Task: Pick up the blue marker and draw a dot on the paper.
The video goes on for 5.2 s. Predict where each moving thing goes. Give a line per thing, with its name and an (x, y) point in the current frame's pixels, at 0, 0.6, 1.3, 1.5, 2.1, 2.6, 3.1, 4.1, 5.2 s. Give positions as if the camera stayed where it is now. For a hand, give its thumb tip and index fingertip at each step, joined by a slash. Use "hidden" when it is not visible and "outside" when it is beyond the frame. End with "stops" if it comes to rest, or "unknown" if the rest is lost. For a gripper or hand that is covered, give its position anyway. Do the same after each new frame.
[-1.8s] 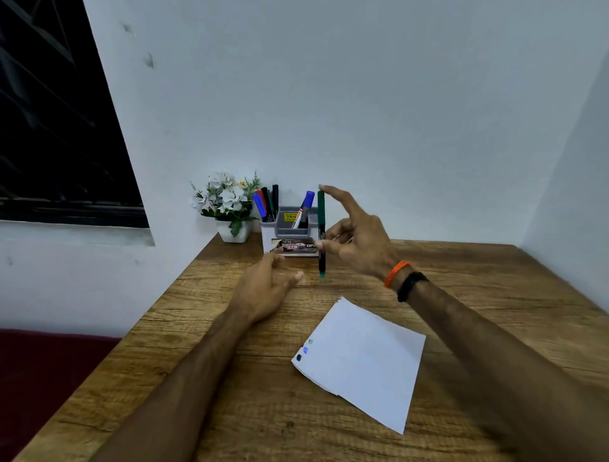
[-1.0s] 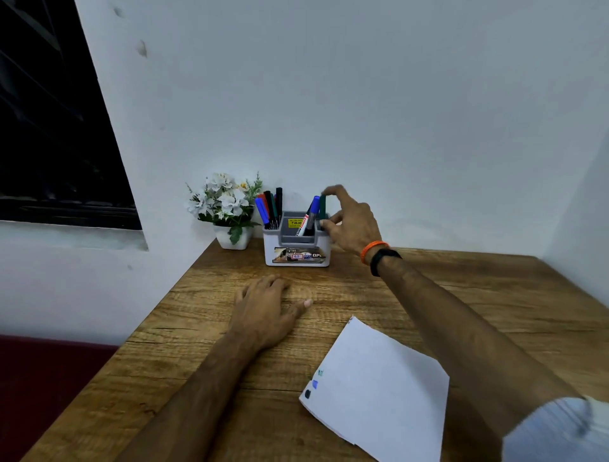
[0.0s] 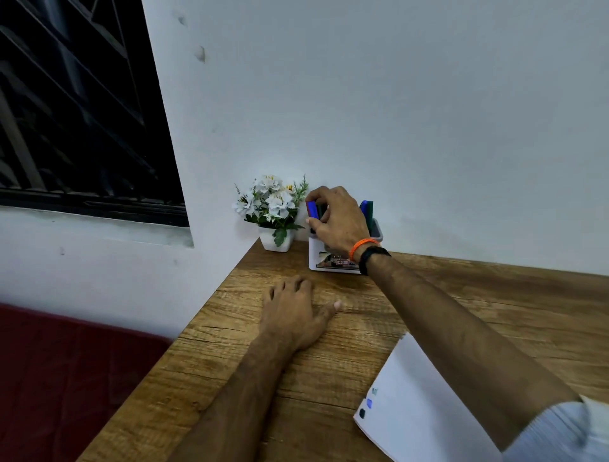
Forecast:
blue marker: (315, 217) (330, 190) (413, 343) (405, 318) (430, 320) (435, 327) (448, 322) (438, 360) (438, 362)
blue marker cap: (312, 210) (334, 160) (384, 313) (380, 310) (387, 330) (389, 337) (383, 335) (359, 334) (359, 336)
left hand: (339, 299)/(311, 281) (339, 299)/(313, 281) (390, 303)/(386, 300) (376, 302)/(373, 297) (422, 335)/(415, 337) (416, 336)/(435, 350) (432, 341)/(429, 328) (388, 358)/(396, 344) (390, 359)/(397, 343)
right hand: (309, 220)/(310, 199) (326, 173)/(336, 166) (395, 344)/(401, 323) (417, 331)/(419, 323) (410, 308)/(411, 321) (402, 318)/(428, 340) (422, 310)/(438, 327) (398, 369)/(388, 374) (397, 373)/(389, 376)

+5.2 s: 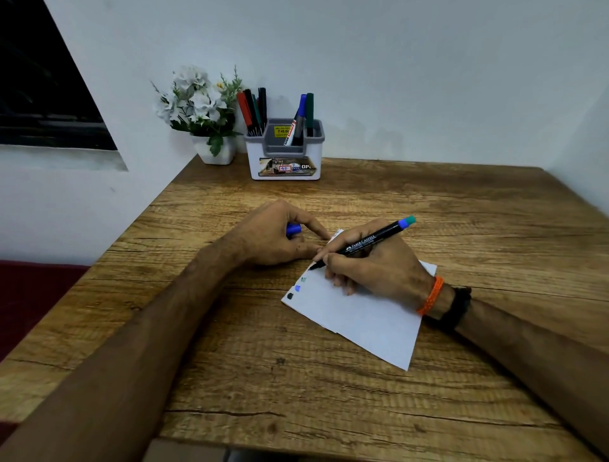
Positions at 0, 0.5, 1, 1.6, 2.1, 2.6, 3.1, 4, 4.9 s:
blue marker: (364, 243) (366, 242) (366, 242) (366, 241) (364, 242) (388, 215) (384, 205) (348, 206) (350, 197)
blue marker cap: (294, 230) (294, 230) (293, 229) (293, 230) (294, 230) (287, 216) (299, 208) (303, 204) (306, 193)
left hand: (323, 247)/(330, 233) (323, 249)/(330, 235) (323, 248)/(331, 234) (324, 249)/(331, 235) (320, 247)/(330, 234) (322, 232)/(319, 214) (310, 212)/(315, 208) (316, 207)/(318, 201) (321, 193)/(323, 193)
right hand: (327, 256)/(319, 259) (328, 255)/(320, 258) (327, 256)/(320, 258) (329, 256)/(319, 259) (326, 255)/(319, 258) (344, 219)/(339, 219) (365, 194)/(345, 201) (356, 199)/(347, 201) (357, 192)/(354, 198)

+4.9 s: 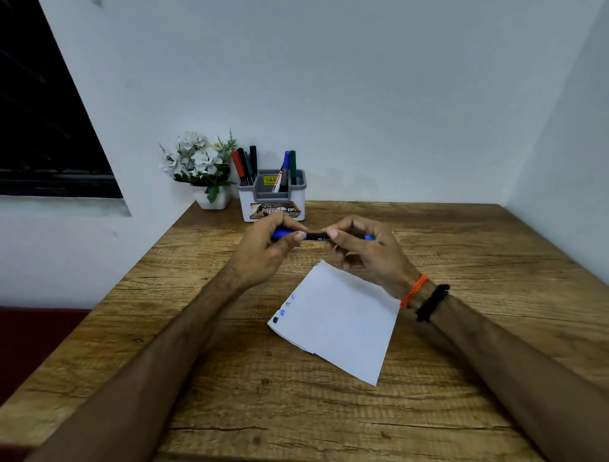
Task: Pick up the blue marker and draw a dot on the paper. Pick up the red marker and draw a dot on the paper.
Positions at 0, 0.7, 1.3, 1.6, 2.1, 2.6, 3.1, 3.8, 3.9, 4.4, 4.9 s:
blue marker: (323, 236) (313, 238) (313, 169) (306, 146) (301, 171) stops
blue marker cap: (287, 234) (306, 202) (318, 141) (313, 123) (302, 163) stops
red marker: (239, 168) (239, 168) (239, 168) (239, 168) (239, 168) (239, 168) (239, 168) (246, 147) (263, 169) (327, 268) (326, 242)
red marker cap: (237, 164) (237, 164) (237, 164) (237, 164) (237, 164) (237, 164) (237, 160) (236, 115) (246, 135) (298, 245) (301, 248)
left hand: (300, 234)/(302, 233) (312, 215)/(287, 189) (291, 243)/(273, 233) (290, 242)/(274, 232) (291, 242)/(273, 232) (256, 237)/(234, 229) (256, 236)/(234, 230) (256, 234)/(235, 229) (259, 222)/(244, 217) (303, 242)/(303, 241) (300, 249)/(300, 250)
right hand: (330, 232)/(327, 237) (309, 247)/(303, 171) (302, 180)/(315, 116) (296, 155)/(314, 98) (300, 172)/(297, 148) (258, 175)/(257, 162) (236, 170)/(235, 149) (227, 127)/(236, 119) (238, 147)/(247, 143) (293, 264)/(308, 242) (325, 242)/(325, 240)

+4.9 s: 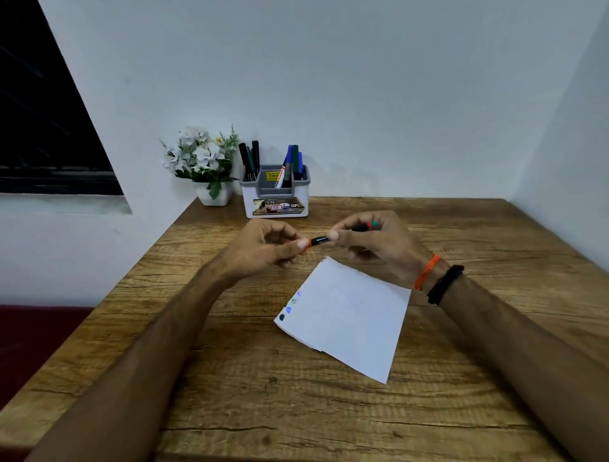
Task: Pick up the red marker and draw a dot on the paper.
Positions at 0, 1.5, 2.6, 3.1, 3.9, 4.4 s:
red marker: (332, 237) (350, 231) (348, 264) stops
red marker cap: (306, 244) (281, 262) (277, 268) stops
left hand: (305, 244)/(305, 246) (314, 279)/(318, 264) (295, 304)/(311, 269) stops
right hand: (331, 237)/(331, 235) (331, 227)/(344, 234) (318, 275)/(311, 280) stops

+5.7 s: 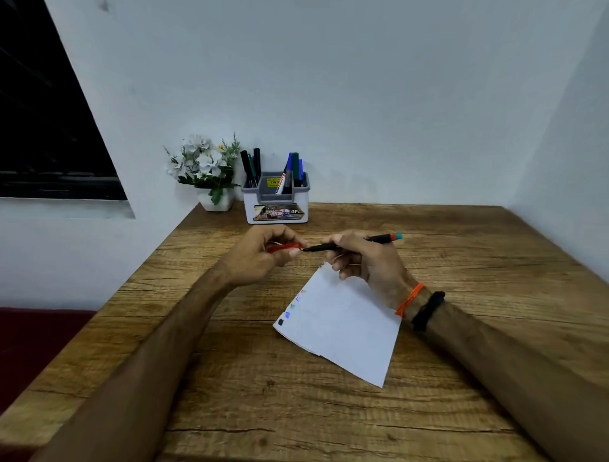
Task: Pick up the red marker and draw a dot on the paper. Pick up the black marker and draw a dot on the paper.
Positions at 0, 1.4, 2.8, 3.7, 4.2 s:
red marker: (352, 243) (320, 246) (310, 185) (300, 170) hidden
red marker cap: (285, 248) (290, 239) (313, 157) (300, 164) hidden
left hand: (297, 252)/(304, 248) (290, 227)/(298, 241) (292, 244)/(272, 232) (291, 247)/(274, 236) (263, 237)/(243, 230)
right hand: (335, 236)/(323, 242) (326, 244)/(326, 251) (303, 198)/(316, 134) (299, 181)/(301, 150) (277, 171)/(276, 157)

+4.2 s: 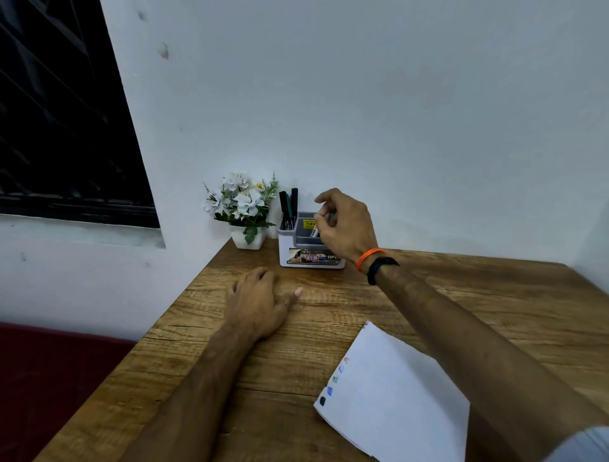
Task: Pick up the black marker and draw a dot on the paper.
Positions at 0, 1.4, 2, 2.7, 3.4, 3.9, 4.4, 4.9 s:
black marker: (285, 211) (353, 273) (374, 323) (387, 315) (392, 319) (401, 313) (408, 322) (401, 332)
black marker cap: (285, 204) (332, 237) (349, 308) (352, 321) (352, 326) (329, 327) (323, 336) (322, 337)
left hand: (299, 286)/(276, 274) (318, 269)/(312, 265) (342, 300)/(341, 291) (376, 318)/(376, 330) (384, 319)/(391, 327) (367, 362)/(359, 317) (354, 378)/(354, 328) (355, 381)/(352, 328)
right hand: (319, 216)/(318, 201) (338, 245)/(330, 239) (376, 333)/(377, 322) (365, 300)/(372, 315) (371, 307)/(390, 325) (391, 297)/(380, 302) (374, 324)/(363, 323) (364, 343)/(360, 346)

